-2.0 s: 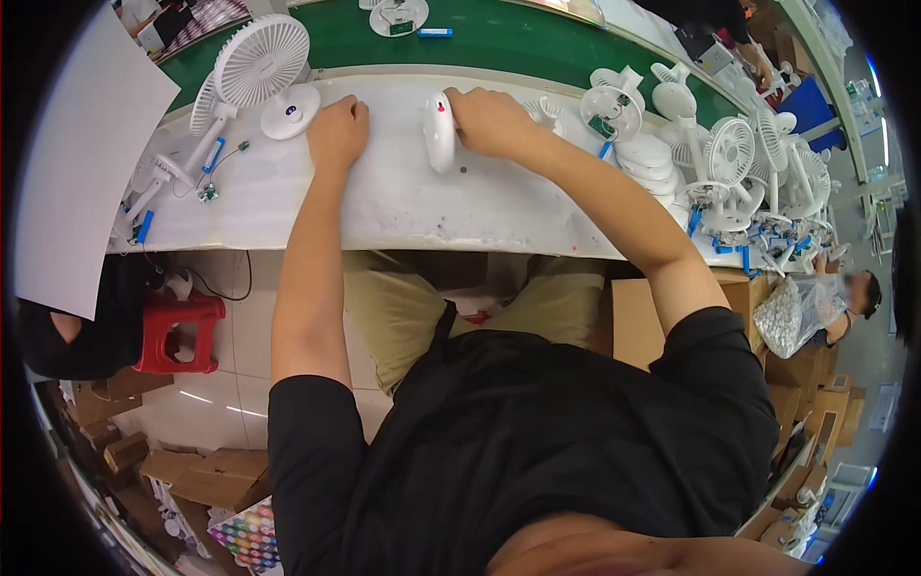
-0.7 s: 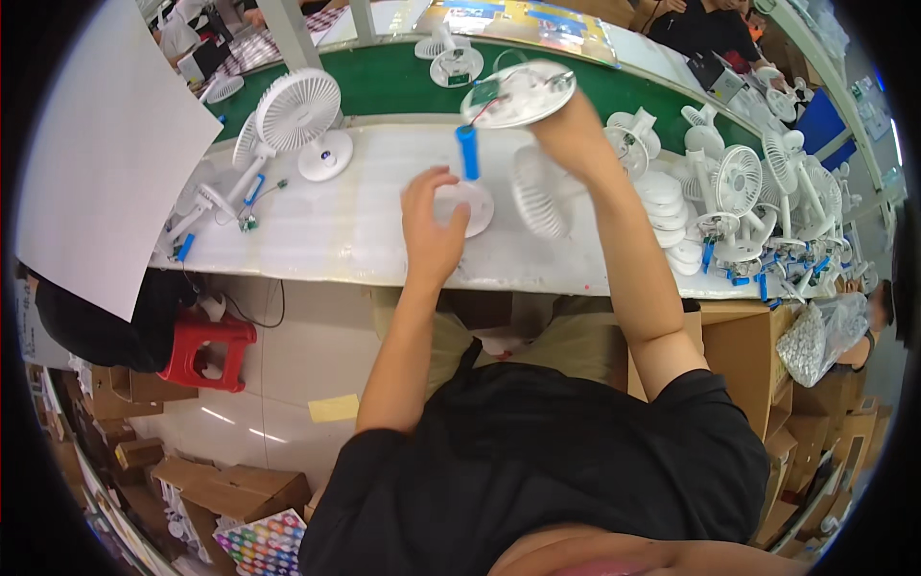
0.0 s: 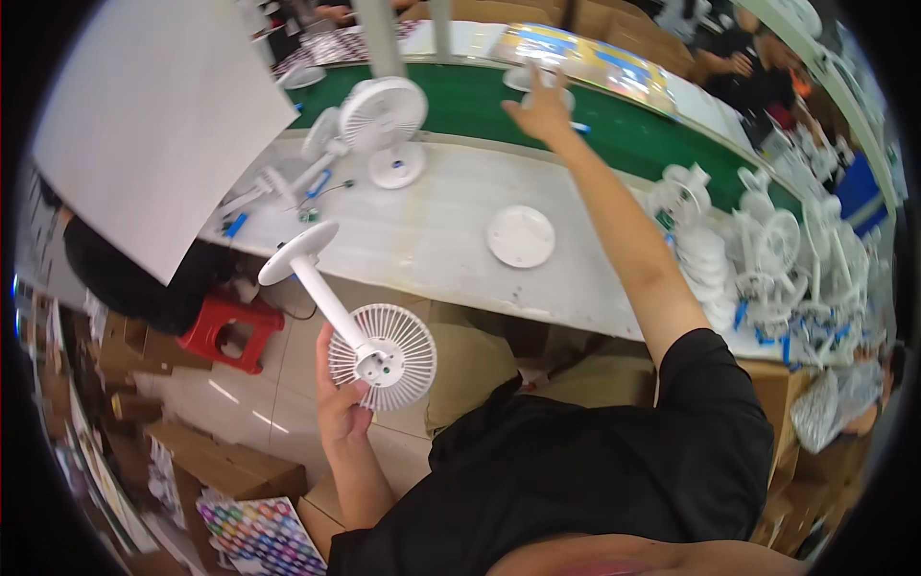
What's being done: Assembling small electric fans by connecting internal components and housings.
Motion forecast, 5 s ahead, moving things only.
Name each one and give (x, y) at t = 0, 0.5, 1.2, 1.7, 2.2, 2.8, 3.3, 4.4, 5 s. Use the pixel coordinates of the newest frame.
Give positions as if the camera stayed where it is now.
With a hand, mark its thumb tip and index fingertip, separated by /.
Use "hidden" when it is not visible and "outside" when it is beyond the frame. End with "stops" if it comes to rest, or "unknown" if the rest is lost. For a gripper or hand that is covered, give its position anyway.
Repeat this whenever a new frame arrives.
white desk fan: (350, 324) (204, 330) (160, 288) (150, 277) hidden hidden hidden hidden hidden
white desk fan: (532, 86) (580, 116) (632, 229) (641, 224) (629, 231) (642, 227) (633, 226) (687, 258) (836, 363)
white desk fan: (681, 194) (681, 194) (681, 194) (681, 194) (681, 194) (685, 177) (880, 298) hidden hidden
left hand: (368, 389)/(337, 318) (212, 354)/(203, 332) (162, 298)/(166, 291) (155, 301)/(156, 294) (451, 324)/(455, 308) (598, 259)/(599, 234) (584, 263)/(582, 240) (608, 250)/(611, 243) (702, 438)/(726, 431)
right hand: (510, 104)/(531, 67) (588, 118)/(605, 112) (606, 279)/(622, 259) (612, 274)/(629, 254) (616, 238)/(624, 214) (702, 171)/(702, 180) unknown

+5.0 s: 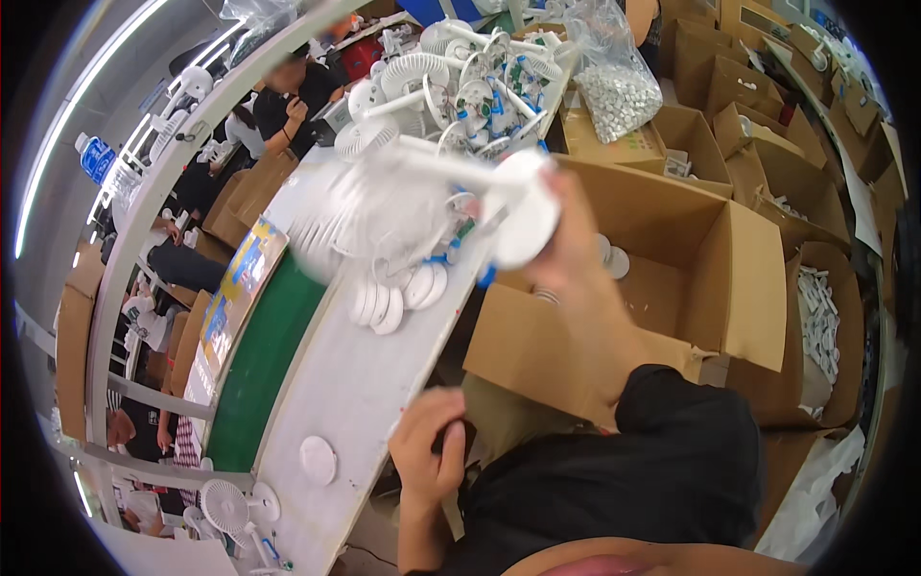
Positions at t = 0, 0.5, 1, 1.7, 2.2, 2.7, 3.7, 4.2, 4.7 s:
round white base cover: (318, 461) (318, 461) (318, 461) (318, 461) (321, 457) (327, 417) (338, 398) stops
white desk fan: (424, 202) outside hidden hidden hidden hidden hidden hidden hidden
left hand: (461, 429)/(461, 401) (472, 467)/(472, 458) (460, 466)/(463, 461) (438, 471)/(439, 460) (330, 469)/(301, 458) (341, 444)/(332, 440) unknown
right hand: (532, 174)/(509, 162) outside (512, 28)/(518, 24) (494, 24)/(491, 20) (345, 310)/(329, 305) (367, 413)/(359, 413) (374, 366)/(375, 365) (381, 367)/(375, 367) (335, 330)/(328, 330)

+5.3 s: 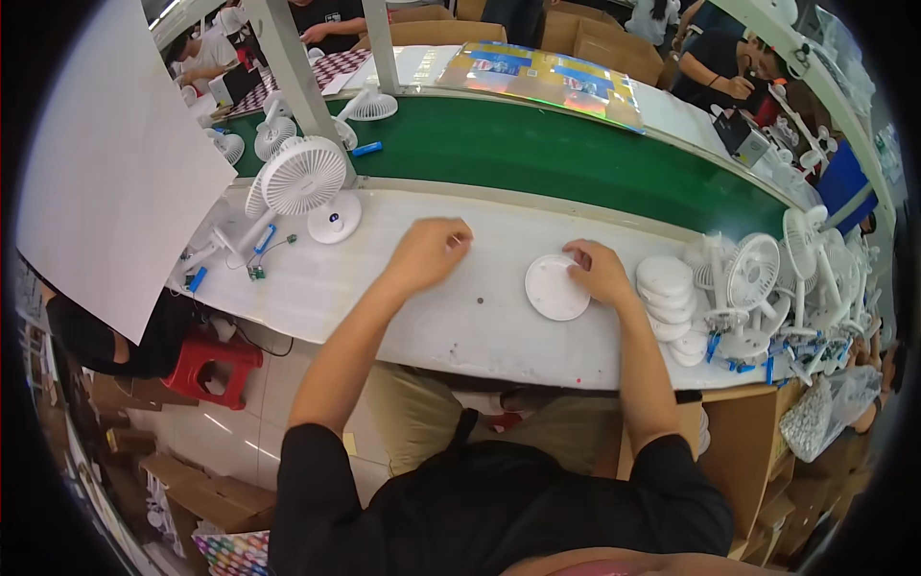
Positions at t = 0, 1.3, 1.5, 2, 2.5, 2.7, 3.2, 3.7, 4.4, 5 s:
round white base cover: (557, 287) (585, 269) (585, 269) (585, 269) (585, 269) (585, 269) (585, 269) (585, 269) (585, 269) (569, 267)
white desk fan: (357, 114) (500, 252) (493, 286) (494, 362) (498, 361) (500, 366) (539, 329) (545, 340) (548, 348) (478, 321)
left hand: (457, 248)/(463, 236) (511, 227)/(508, 220) (483, 296)/(465, 263) (496, 359)/(480, 340) (470, 345)/(460, 340) (478, 355)/(469, 344) (502, 339)/(505, 321) (512, 355)/(513, 341) (522, 354)/(513, 347) (436, 344)/(440, 337)
right hand: (578, 269)/(572, 257) (518, 259)/(507, 247) (515, 301)/(503, 284) (518, 383)/(519, 342) (499, 350)/(491, 340) (502, 344)/(493, 334) (613, 352)/(613, 328) (574, 423)/(573, 402) (570, 342)/(580, 326) (588, 276)/(589, 268)

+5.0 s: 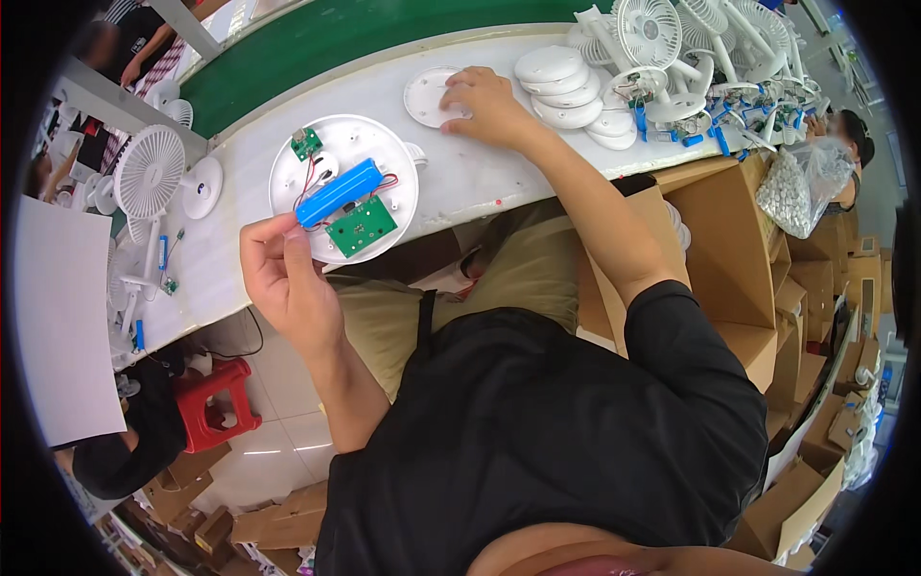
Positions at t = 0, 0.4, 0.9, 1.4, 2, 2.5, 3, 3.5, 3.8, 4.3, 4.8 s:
round white base cover: (436, 98) (510, 124) (562, 148) (540, 132) (571, 47) hidden hidden hidden hidden hidden hidden
white desk fan: (345, 189) (357, 182) (368, 185) (366, 191) (370, 204) (385, 222) (379, 218) (399, 216) (402, 229) stops
round white base cover: (548, 63) (548, 63) (548, 63) (548, 63) (548, 63) (548, 63) (548, 63) (539, 70) (503, 84) (496, 114) (496, 114)
left hand: (294, 230)/(293, 220) (300, 224)/(295, 206) (313, 227)/(310, 208) (318, 229)/(304, 207) (324, 245)/(293, 210) (352, 261)/(325, 225) (334, 259)/(306, 226) (351, 262)/(323, 224) (355, 272)/(329, 236) stops
right hand: (460, 97)/(458, 89) (534, 111)/(535, 96) (569, 150)/(578, 106) (552, 152)/(553, 113) (598, 65)/(603, 23) unknown

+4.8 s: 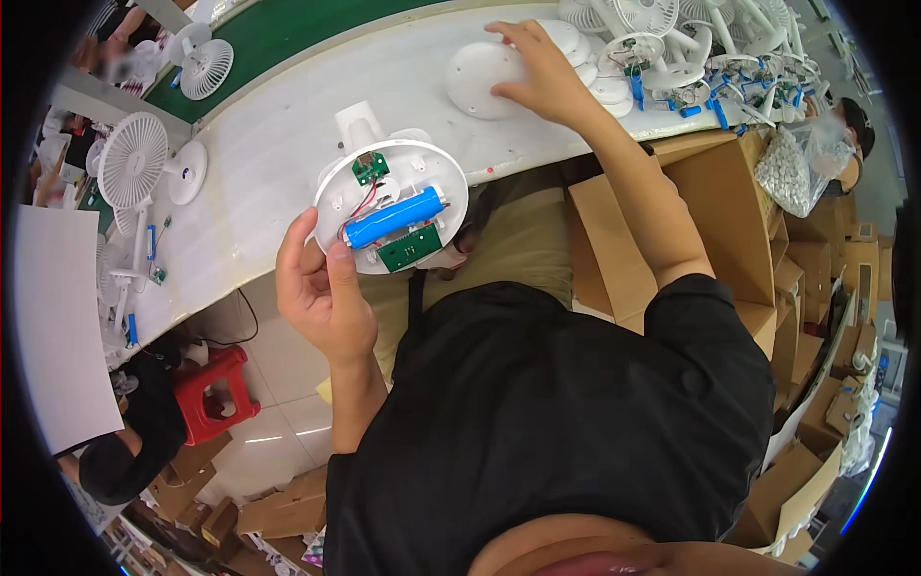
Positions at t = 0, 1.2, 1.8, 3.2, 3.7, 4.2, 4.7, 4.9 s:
white desk fan: (389, 196) (402, 177) (401, 183) (420, 176) (449, 206) (450, 209) (448, 219) (446, 218)
round white base cover: (486, 81) (468, 194) (404, 212) (377, 285) (380, 289) (366, 298) (370, 306) (360, 311)
left hand: (339, 245)/(306, 210) (358, 240)/(322, 201) (363, 269)/(322, 217) (276, 222)/(313, 228) (288, 280)/(348, 245) (278, 245)/(331, 248) (270, 285)/(338, 281) (259, 280)/(329, 274)
right hand: (499, 90)/(494, 44) (497, 199)/(493, 120) (428, 211)/(402, 140) (386, 299)/(362, 259) (407, 296)/(361, 224) (403, 327)/(356, 224) (394, 347)/(348, 225) (395, 353)/(347, 216)

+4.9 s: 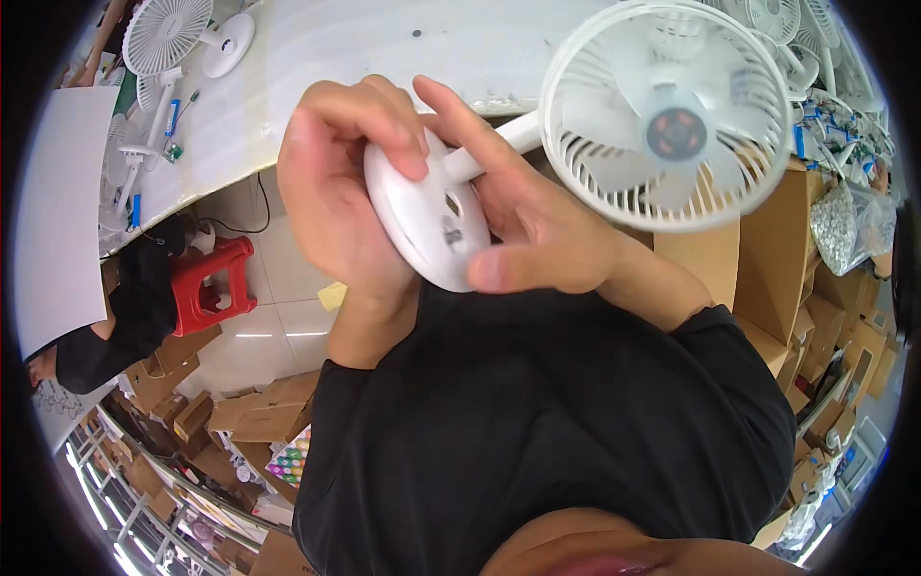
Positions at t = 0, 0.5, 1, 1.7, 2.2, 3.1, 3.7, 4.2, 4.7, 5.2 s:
white desk fan: (525, 137) (571, 155) (494, 11) outside stops
round white base cover: (413, 213) (427, 219) (431, 126) outside stops
white desk fan: hidden hidden outside outside outside outside outside (503, 2) (480, 25) outside
left hand: (296, 137)/(400, 149) (305, 109)/(421, 122) (329, 49)/(377, 36) outside outside/(322, 2) outside outside (515, 30)/(508, 15) (439, 31)/(423, 11) (432, 6)/outside
right hand: (454, 276)/(423, 96) (466, 300)/(440, 75) (467, 160)/(436, 71) outside outside (510, 0)/outside (564, 7)/outside (528, 13)/outside (479, 0)/outside outside

